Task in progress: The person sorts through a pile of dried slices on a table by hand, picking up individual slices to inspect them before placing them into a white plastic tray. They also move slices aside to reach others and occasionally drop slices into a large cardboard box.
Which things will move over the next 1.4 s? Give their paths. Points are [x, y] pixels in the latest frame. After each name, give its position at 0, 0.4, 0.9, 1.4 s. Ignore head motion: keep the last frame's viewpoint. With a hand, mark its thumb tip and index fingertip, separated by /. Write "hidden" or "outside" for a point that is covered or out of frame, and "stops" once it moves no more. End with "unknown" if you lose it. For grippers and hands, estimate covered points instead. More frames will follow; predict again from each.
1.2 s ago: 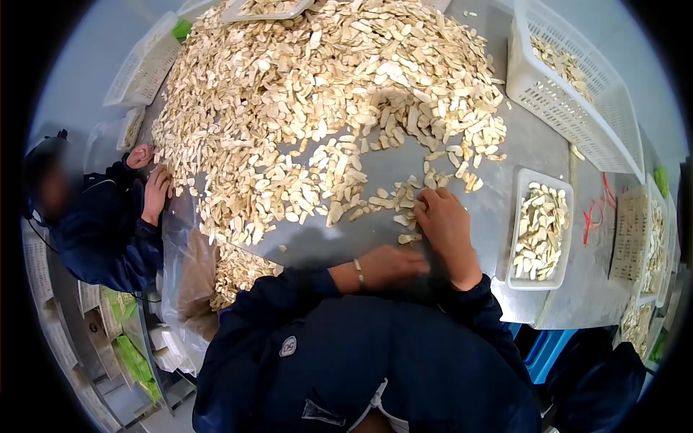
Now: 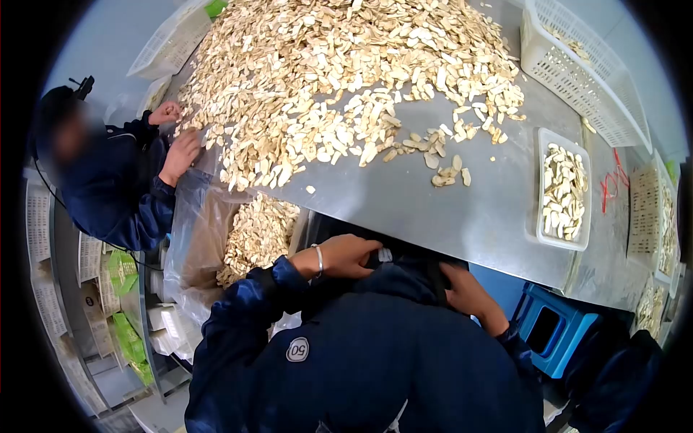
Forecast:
left hand: [372, 267]/[379, 255] [385, 253]/[385, 249] [385, 251]/[390, 241] [393, 291]/[395, 280]
right hand: [438, 287]/[438, 271] [439, 274]/[444, 268] [443, 259]/[451, 258] [465, 287]/[469, 269]

